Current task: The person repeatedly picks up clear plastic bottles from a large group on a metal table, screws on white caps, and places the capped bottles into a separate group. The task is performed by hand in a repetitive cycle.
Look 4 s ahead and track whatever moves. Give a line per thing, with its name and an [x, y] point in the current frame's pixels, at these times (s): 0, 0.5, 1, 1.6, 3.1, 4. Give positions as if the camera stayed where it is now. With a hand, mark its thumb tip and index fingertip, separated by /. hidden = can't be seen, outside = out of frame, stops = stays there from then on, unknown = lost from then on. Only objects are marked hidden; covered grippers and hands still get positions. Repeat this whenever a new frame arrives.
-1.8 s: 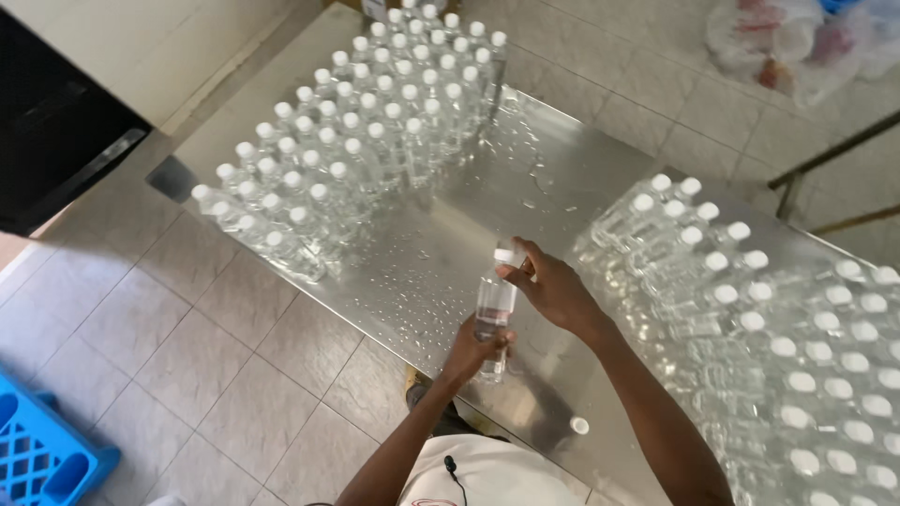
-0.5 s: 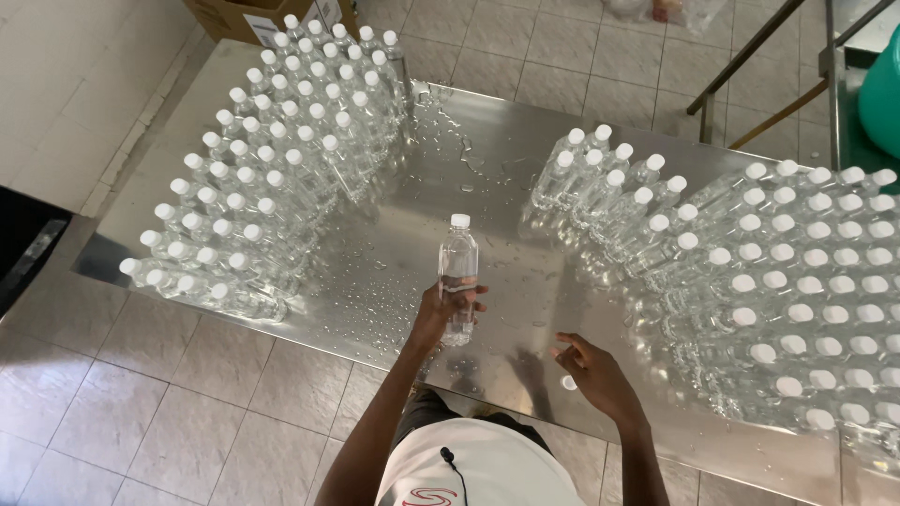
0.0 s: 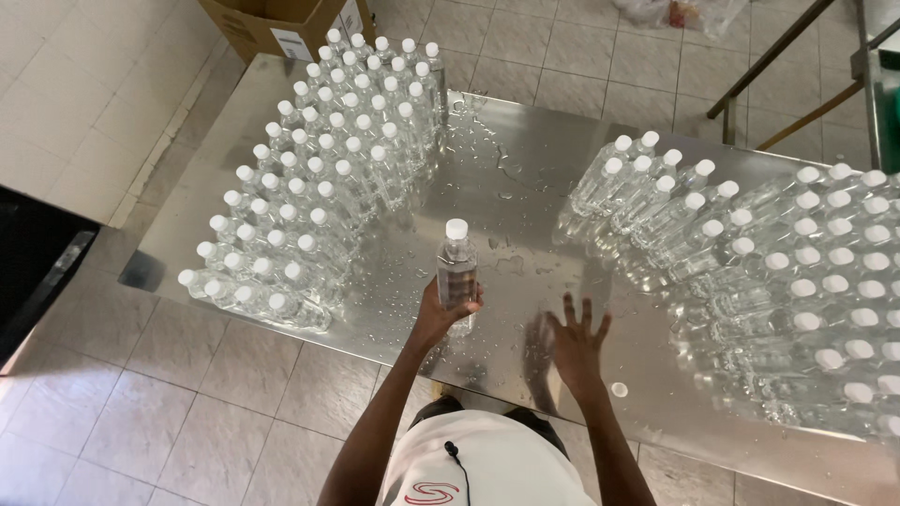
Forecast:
clear bottle with white cap: [457, 277] [440, 285] [438, 290] [427, 290] [447, 302] [444, 299]
left hand: [480, 315]/[470, 289] [449, 297]/[459, 295] [449, 306]/[456, 301] [440, 339]/[444, 295] [454, 320]/[461, 314] [446, 332]/[455, 310]
right hand: [526, 343]/[545, 321] [528, 372]/[539, 354] [497, 377]/[509, 358] [461, 283]/[439, 260] [492, 272]/[489, 259] [485, 266]/[473, 247]

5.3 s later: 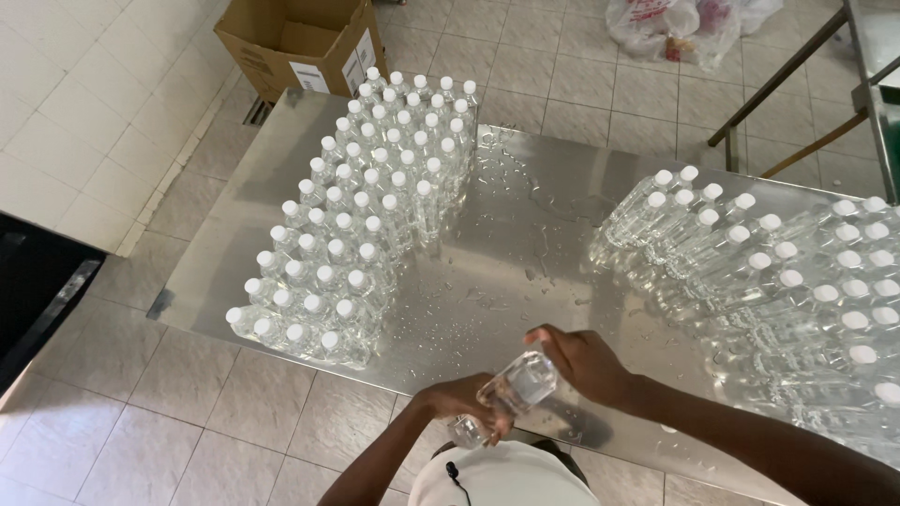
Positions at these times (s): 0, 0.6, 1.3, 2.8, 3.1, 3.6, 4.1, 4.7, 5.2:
clear bottle with white cap: [509, 394] [498, 327] [423, 243] [418, 232] stops
clear bottle with white cap: [630, 224] [630, 224] [630, 224] [646, 221] [611, 289] [555, 361] [564, 355] [578, 344] [527, 357]
left hand: [498, 432]/[527, 416] [495, 364]/[481, 322] [452, 379]/[438, 356] [659, 231]/[627, 214] [614, 289]/[600, 275] [557, 347]/[556, 350] [576, 350]/[568, 348] [591, 385]/[565, 334] [533, 390]/[523, 342]
right hand: [546, 349]/[529, 353] [526, 316]/[520, 309] [412, 232]/[415, 218] outside [733, 499]/[717, 485] [701, 410]/[684, 396] [686, 443]/[670, 432] [621, 363]/[607, 334] [555, 344]/[545, 335]

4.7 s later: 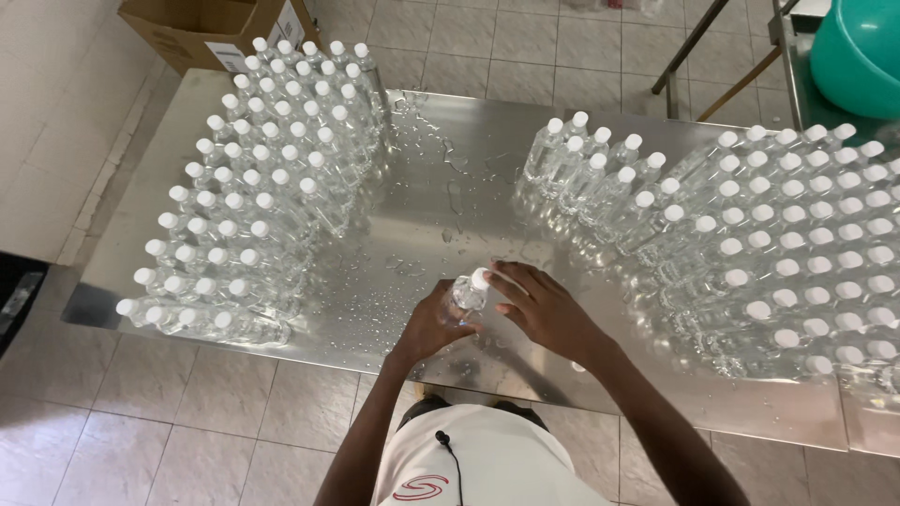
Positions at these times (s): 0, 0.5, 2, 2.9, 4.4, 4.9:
clear bottle with white cap: [464, 299] [422, 317] [350, 372] [379, 301] [307, 235] [307, 235]
left hand: [484, 337]/[463, 292] [437, 349]/[427, 304] [366, 404]/[407, 370] [409, 320]/[397, 285] [341, 267]/[343, 260] [538, 171]/[527, 122]
right hand: [500, 312]/[484, 286] [450, 302]/[446, 296] [403, 372]/[390, 346] [416, 287]/[419, 291] [628, 405]/[610, 383] [623, 459]/[638, 445]

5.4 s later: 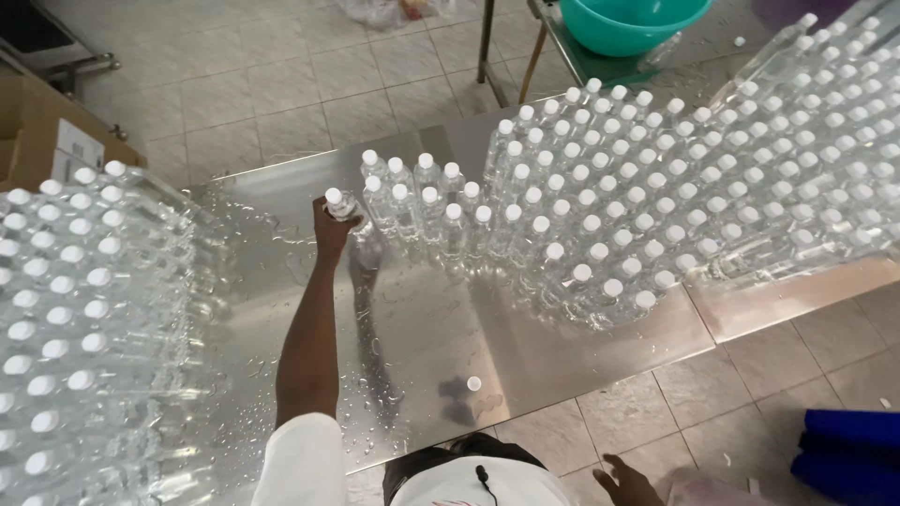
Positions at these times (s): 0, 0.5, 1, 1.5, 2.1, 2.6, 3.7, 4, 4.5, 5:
clear bottle with white cap: [345, 209] [301, 342] [311, 405] [281, 409] [224, 391] [260, 405] [258, 433] [291, 442] [327, 416] [381, 404]
left hand: [371, 216]/[333, 192] [322, 338]/[295, 325] [321, 395]/[329, 388] [293, 404]/[300, 387] [249, 414]/[233, 378] [270, 397]/[277, 390] [261, 488]/[267, 423] [300, 486]/[297, 428] [346, 449]/[321, 400] [393, 438]/[372, 391]
right hand: [585, 470]/[598, 455] [524, 391]/[522, 371] [467, 431]/[468, 409] [430, 438]/[435, 415] [386, 444]/[389, 418] [375, 452]/[380, 428] [288, 424]/[253, 412] [300, 436]/[281, 424] [346, 432]/[316, 397] [398, 388]/[387, 378]

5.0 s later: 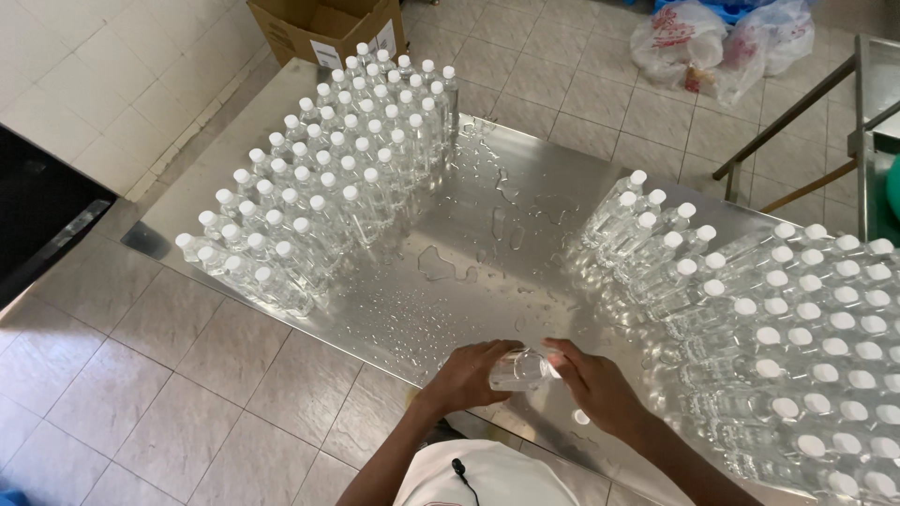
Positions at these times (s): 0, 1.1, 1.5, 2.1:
clear bottle with white cap: [520, 370] [513, 388] [459, 393] [423, 347]
left hand: [514, 402]/[524, 355] [519, 425]/[537, 389] [452, 426]/[491, 402] [432, 374]/[445, 340]
right hand: [557, 369]/[543, 354] [561, 368]/[582, 395] [503, 399]/[526, 378] [458, 314]/[475, 327]

